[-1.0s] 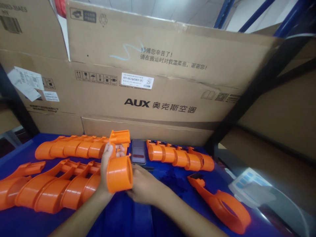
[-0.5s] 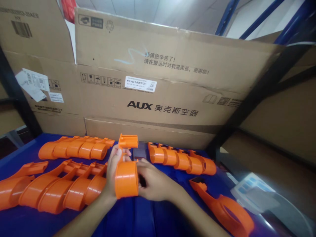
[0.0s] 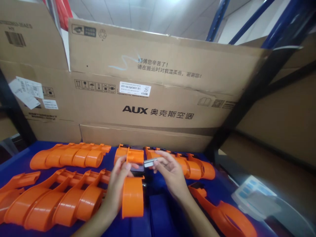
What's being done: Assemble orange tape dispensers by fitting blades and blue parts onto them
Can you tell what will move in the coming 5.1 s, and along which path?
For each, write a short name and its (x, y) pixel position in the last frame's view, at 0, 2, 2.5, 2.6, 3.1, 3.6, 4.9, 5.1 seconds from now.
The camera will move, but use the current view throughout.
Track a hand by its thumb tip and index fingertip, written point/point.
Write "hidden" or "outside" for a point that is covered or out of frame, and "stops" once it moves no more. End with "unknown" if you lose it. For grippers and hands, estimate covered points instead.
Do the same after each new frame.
orange tape dispenser: (133, 186) hidden hidden hidden (121, 185) (136, 192) (140, 206) (138, 206)
silver metal blade: (151, 162) (143, 158) (136, 154) (134, 153) (128, 148) (135, 155) (142, 164) (141, 164)
black blade cover: hidden hidden hidden hidden (142, 187) (154, 162) (144, 169) (141, 168)
right hand: (155, 160)/(155, 152) (154, 169)/(149, 161) (145, 184)/(144, 181) (143, 190)/(142, 185) (145, 189)/(143, 186) (158, 165)/(156, 159) (153, 174)/(147, 166) (162, 165)/(159, 166)

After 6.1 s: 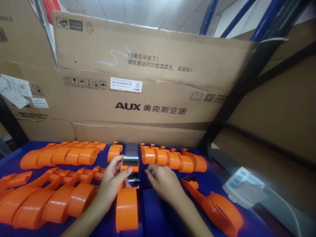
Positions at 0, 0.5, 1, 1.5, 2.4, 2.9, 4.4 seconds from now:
orange tape dispenser: (127, 197) (131, 200) (130, 197) (130, 198) (131, 197) (135, 203) (128, 202)
black blade cover: (131, 162) (134, 165) (131, 163) (132, 163) (131, 163) (137, 168) hidden
small blue plastic part: hidden (147, 169) (144, 166) (143, 171) (144, 173) (145, 174) (127, 166)
left hand: (132, 166)/(126, 157) (134, 167)/(129, 159) (132, 165)/(127, 158) (132, 166)/(127, 157) (132, 167)/(128, 159) (142, 178)/(139, 159) (128, 162)/(136, 163)
right hand: (148, 170)/(149, 175) (144, 162)/(147, 161) (143, 165)/(149, 165) (143, 170)/(145, 178) (141, 173)/(145, 179) (147, 165)/(143, 156) (159, 183)/(153, 179)

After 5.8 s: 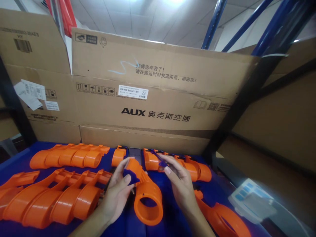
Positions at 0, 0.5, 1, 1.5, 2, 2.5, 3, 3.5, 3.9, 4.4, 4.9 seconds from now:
orange tape dispenser: (145, 191) (146, 180) (145, 181) (136, 174) (139, 170) (136, 172) (142, 177) (101, 148) (107, 152) (110, 157) (108, 158)
black blade cover: hidden hidden hidden hidden hidden hidden (146, 149) (110, 133) (113, 142) (113, 145) (114, 148)
curved blue plastic part: (163, 164) (155, 170) (152, 171) (147, 178) (145, 179) (150, 177) (154, 163) (113, 137) hidden hidden hidden
left hand: (130, 171)/(130, 158) (136, 174)/(129, 159) (136, 176)/(128, 157) (131, 177)/(127, 156) (135, 176)/(127, 161) (139, 183)/(128, 155) (143, 189)/(135, 159) (104, 143)/(106, 141) (112, 147)/(110, 146) (116, 149)/(113, 149) (89, 162)/(103, 148)
right hand: (165, 166)/(160, 156) (151, 177)/(150, 161) (150, 177)/(149, 162) (143, 187)/(148, 162) (143, 187)/(146, 166) (146, 185)/(152, 160) unknown

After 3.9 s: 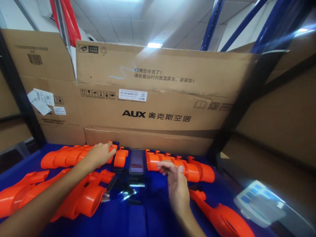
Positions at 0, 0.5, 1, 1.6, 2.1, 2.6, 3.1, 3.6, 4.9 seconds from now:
orange tape dispenser: (97, 158) (98, 158) (99, 159) (105, 145) (147, 199) (127, 182) (117, 179) (118, 181) (120, 184)
left hand: (114, 148)/(112, 147) (118, 150)/(116, 150) (93, 162)/(106, 150) (100, 157)/(114, 139) (140, 223)/(155, 183) (130, 160)/(132, 163) (118, 158)/(124, 165) (121, 158)/(124, 166) (125, 161)/(125, 166)
right hand: (181, 165)/(158, 165) (183, 167)/(157, 172) (184, 166)/(158, 170) (172, 164)/(156, 168) (157, 162)/(154, 169) (144, 173)/(143, 182) (134, 193)/(138, 204) (135, 193)/(140, 204) (140, 191)/(143, 193)

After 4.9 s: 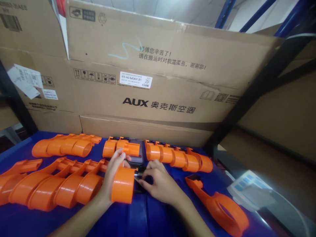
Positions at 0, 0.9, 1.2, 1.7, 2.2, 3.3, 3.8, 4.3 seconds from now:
orange tape dispenser: (124, 177) (126, 179) (129, 183) (132, 189) (132, 188) (137, 191) (117, 175) (122, 180)
silver metal blade: (139, 176) (145, 163) (153, 156) (155, 153) (154, 153) (143, 154) (128, 140) (132, 143)
left hand: (126, 152)/(126, 156) (128, 154)/(128, 157) (131, 156)/(132, 161) (133, 160)/(135, 159) (134, 159)/(134, 159) (141, 163)/(142, 154) (120, 145)/(122, 161) (122, 153)/(125, 159)
right hand: (141, 180)/(143, 181) (149, 165)/(148, 168) (157, 155)/(156, 159) (160, 153)/(158, 154) (159, 154)/(156, 153) (152, 168)/(145, 153) (136, 186)/(128, 181) (133, 182)/(131, 186)

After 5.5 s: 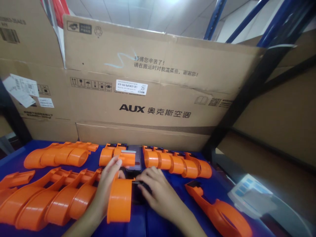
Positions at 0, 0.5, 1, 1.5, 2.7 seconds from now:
orange tape dispenser: (120, 191) (136, 202) (139, 204) (136, 205) (132, 204)
silver metal blade: (128, 152) (137, 161) (139, 162) (139, 163) (134, 161)
black blade cover: (139, 184) (152, 161) (143, 167) (141, 168) (134, 165)
left hand: (121, 159)/(120, 169) (137, 172)/(136, 163) (140, 177)/(139, 165) (139, 177)/(139, 166) (136, 172)/(135, 163)
right hand: (141, 183)/(136, 182) (155, 166)/(154, 157) (150, 173)/(145, 162) (148, 175)/(142, 163) (153, 172)/(149, 172)

